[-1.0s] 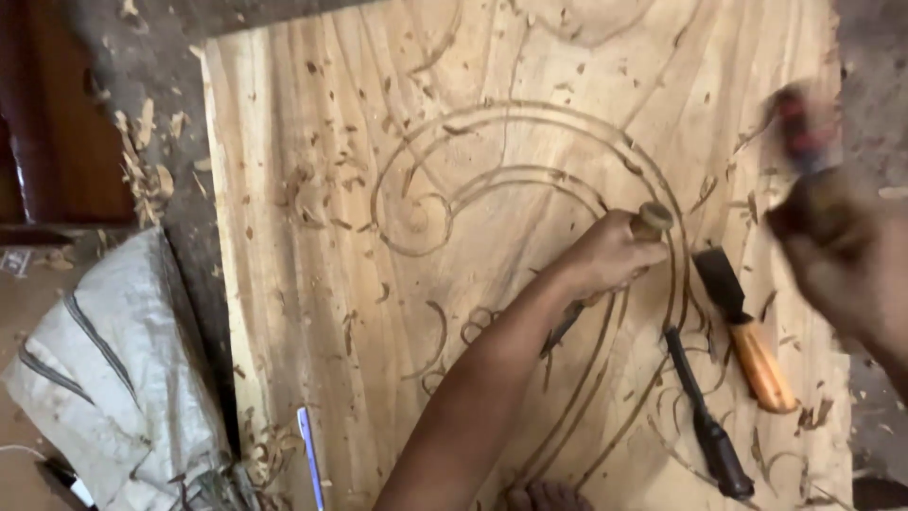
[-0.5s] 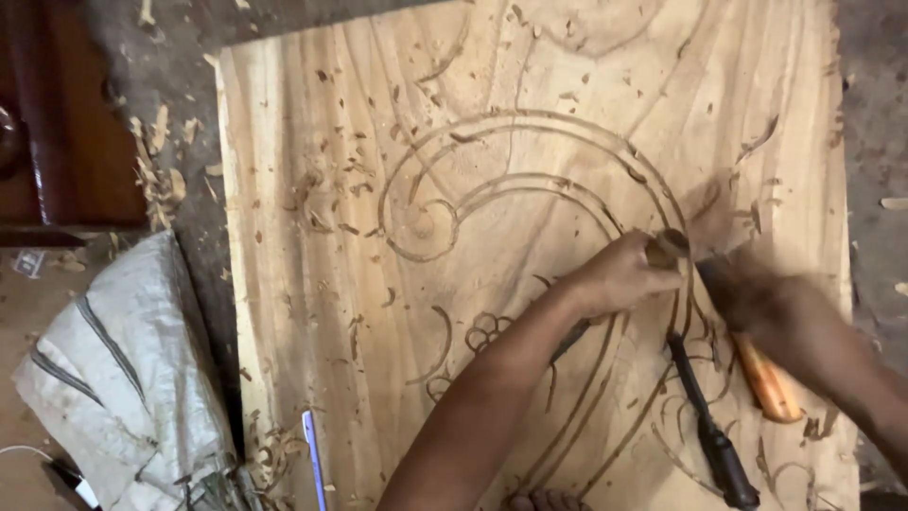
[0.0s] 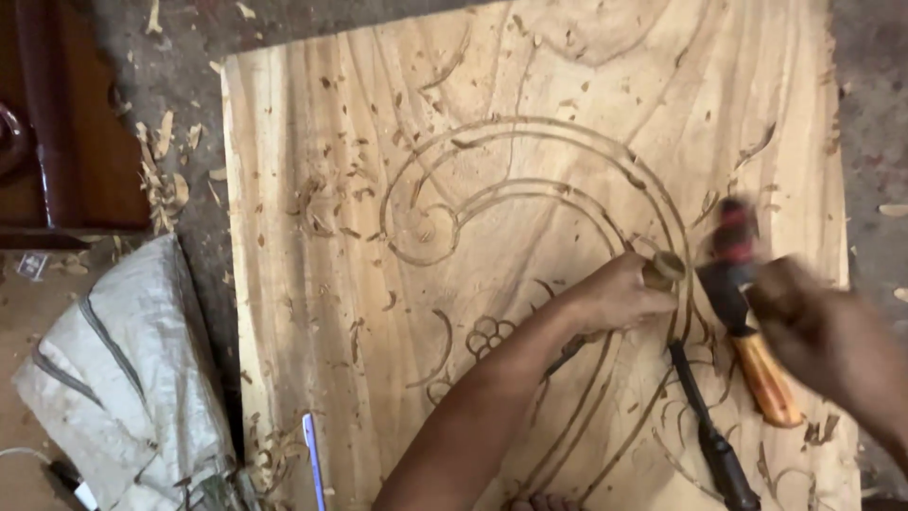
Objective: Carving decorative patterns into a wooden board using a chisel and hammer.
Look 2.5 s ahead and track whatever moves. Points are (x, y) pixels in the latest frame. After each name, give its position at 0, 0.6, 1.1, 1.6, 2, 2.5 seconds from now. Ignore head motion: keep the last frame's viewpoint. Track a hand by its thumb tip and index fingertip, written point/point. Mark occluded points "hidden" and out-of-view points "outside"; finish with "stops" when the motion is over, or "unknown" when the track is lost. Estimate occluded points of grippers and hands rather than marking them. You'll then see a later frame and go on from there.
hammer with red and black head: (752, 270) (744, 308) (740, 302) (831, 313) (813, 301) (739, 312)
carving chisel with round brown wooden handle: (648, 282) (661, 296) (653, 309) (655, 312) (656, 321) (654, 325)
left hand: (675, 304)/(667, 298) (680, 325)/(677, 322) (675, 337)/(668, 330) (672, 338)/(672, 330) (678, 343)/(664, 347) (678, 350)/(658, 352)
right hand: (748, 323)/(755, 309) (766, 314)/(765, 314) (745, 355)/(741, 338) (773, 314)/(776, 331) (762, 326)/(766, 335) (722, 361)/(737, 356)

